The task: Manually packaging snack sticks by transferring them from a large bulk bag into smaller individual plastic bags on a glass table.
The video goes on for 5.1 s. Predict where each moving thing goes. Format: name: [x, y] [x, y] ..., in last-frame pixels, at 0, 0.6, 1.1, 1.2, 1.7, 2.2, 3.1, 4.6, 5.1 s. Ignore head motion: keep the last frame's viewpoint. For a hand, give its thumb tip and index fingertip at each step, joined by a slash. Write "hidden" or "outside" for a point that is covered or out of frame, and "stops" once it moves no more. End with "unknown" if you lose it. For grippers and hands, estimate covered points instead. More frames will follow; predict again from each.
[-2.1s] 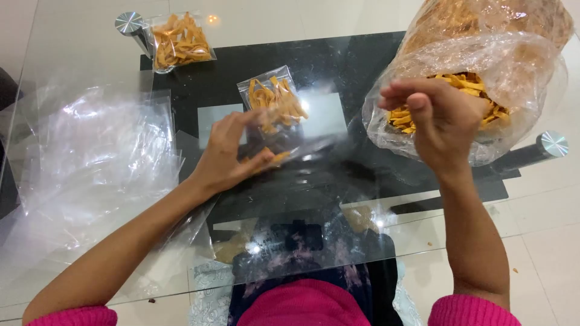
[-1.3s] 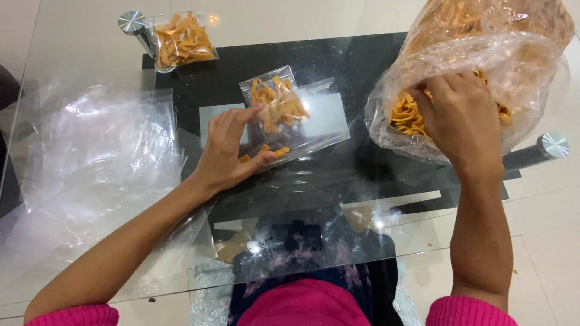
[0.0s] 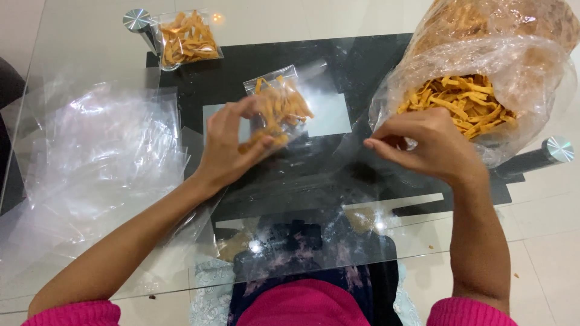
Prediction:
yellow snack stick: hidden hidden hidden [440, 106] [370, 119] [303, 123] hidden hidden hidden
left hand: [270, 139]/[256, 100] [275, 144]/[263, 108] [274, 145]/[264, 108] [275, 147]/[264, 109] [281, 157]/[274, 116] [275, 144]/[264, 103] [265, 168]/[242, 93] [230, 104]/[215, 84] [262, 146]/[240, 78]
right hand: [367, 146]/[376, 150] [451, 93]/[439, 81] [419, 84]/[424, 83] [419, 80]/[424, 85] [393, 110]/[402, 102] [338, 131]/[339, 95] [302, 95]/[299, 88] [334, 128]/[326, 134] [372, 133]/[341, 93]

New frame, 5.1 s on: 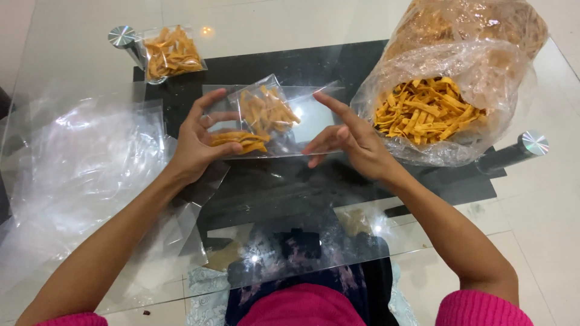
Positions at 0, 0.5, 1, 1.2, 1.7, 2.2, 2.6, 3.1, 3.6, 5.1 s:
yellow snack stick: hidden hidden hidden hidden hidden hidden hidden hidden [370, 110] [235, 91]
left hand: [245, 151]/[221, 87] [228, 133]/[195, 79] [232, 134]/[206, 84] [232, 134]/[208, 85] [234, 136]/[210, 85] [226, 130]/[208, 89] [227, 128]/[203, 87] [229, 131]/[209, 87] [234, 136]/[214, 88] [211, 117]/[212, 97]
right hand: [346, 133]/[316, 97] [412, 95]/[416, 102] [395, 102]/[401, 99] [399, 100]/[402, 101] [393, 105]/[416, 99] [361, 110]/[343, 108] [394, 89]/[401, 95] [407, 82]/[409, 106] [418, 111]/[409, 112] [440, 93]/[442, 98]

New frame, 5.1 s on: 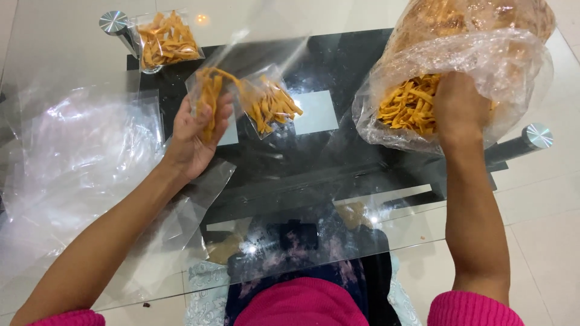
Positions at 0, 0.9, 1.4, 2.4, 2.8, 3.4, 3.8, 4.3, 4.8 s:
yellow snack stick: [234, 81] [238, 85] [242, 100] hidden hidden hidden hidden hidden hidden
yellow snack stick: hidden [426, 99] [303, 117] hidden hidden hidden hidden hidden hidden
yellow snack stick: hidden hidden hidden hidden hidden hidden hidden [388, 104] [312, 83]
left hand: [209, 109]/[209, 87] [223, 122]/[220, 95] [232, 137]/[228, 96] [240, 139]/[246, 107] [226, 125]/[228, 93] [211, 110]/[232, 98] [202, 106]/[232, 101] [193, 103]/[234, 105] [197, 102]/[235, 104]
right hand: [446, 82]/[447, 88] [448, 109]/[463, 104] [337, 126]/[344, 117] [354, 113]/[335, 102] [407, 85]/[416, 89] [393, 102]/[402, 101] [428, 68]/[430, 79] [406, 95]/[427, 81] [347, 90]/[343, 81]

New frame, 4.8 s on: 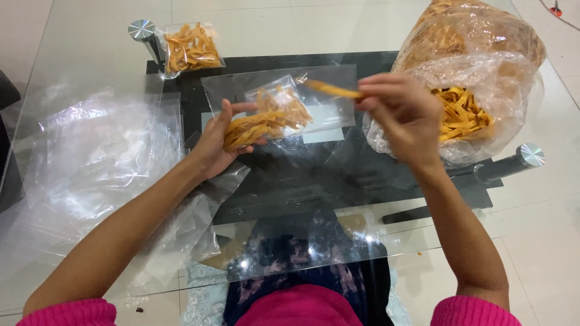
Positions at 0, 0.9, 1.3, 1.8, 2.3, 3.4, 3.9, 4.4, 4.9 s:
curved yellow snack stick: hidden hidden hidden [393, 116] [296, 110] hidden hidden hidden hidden
left hand: [226, 103]/[257, 109] [232, 100]/[246, 107] [236, 105]/[252, 106] [237, 112]/[258, 110] [253, 129]/[265, 113] [243, 119]/[244, 92] [262, 145]/[270, 111] [259, 129]/[268, 107] [242, 112]/[253, 105]
right hand: [366, 99]/[363, 90] [439, 111]/[435, 112] [434, 102]/[436, 111] [432, 115]/[427, 117] [328, 109]/[313, 94] [376, 104]/[363, 91] [328, 144]/[314, 135] [329, 146]/[327, 134] [340, 115]/[329, 122]

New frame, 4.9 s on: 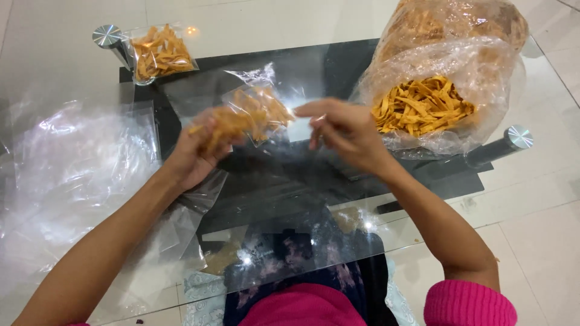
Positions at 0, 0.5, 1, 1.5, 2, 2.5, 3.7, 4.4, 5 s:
yellow snack stick: hidden hidden hidden hidden [406, 92] [306, 120] hidden hidden hidden
yellow snack stick: hidden hidden hidden hidden hidden hidden hidden [294, 117] [262, 120]
left hand: [216, 120]/[228, 110] [205, 112]/[210, 93] [216, 120]/[227, 104] [206, 115]/[225, 111] [214, 121]/[232, 116] [229, 145]/[250, 126] [220, 131]/[226, 111] [236, 151]/[250, 130] [228, 140]/[233, 107]
right hand: [318, 117]/[306, 126] [419, 94]/[432, 116] [402, 92]/[409, 103] [409, 97]/[416, 101] [401, 90]/[402, 96] [317, 127]/[325, 119] [381, 108]/[383, 94] [317, 134]/[313, 121] [311, 120]/[310, 113]

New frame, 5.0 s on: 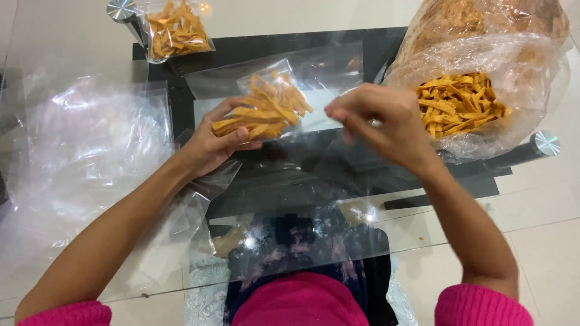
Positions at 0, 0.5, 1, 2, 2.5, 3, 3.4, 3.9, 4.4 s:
yellow snack stick: hidden hidden hidden hidden [444, 94] [337, 108] hidden hidden hidden
left hand: [245, 129]/[251, 94] [224, 118]/[259, 102] [238, 117]/[240, 90] [220, 95]/[244, 98] [224, 97]/[246, 99] [224, 100]/[247, 101] [252, 138]/[254, 104] [251, 137]/[256, 108] [235, 111]/[236, 93]
right hand: [336, 115]/[335, 107] [288, 36]/[278, 39] [397, 117]/[392, 98] [411, 99]/[417, 92] [430, 100]/[455, 91] [348, 110]/[355, 101] [350, 141]/[319, 120] [374, 128]/[367, 125] [427, 115]/[429, 104]

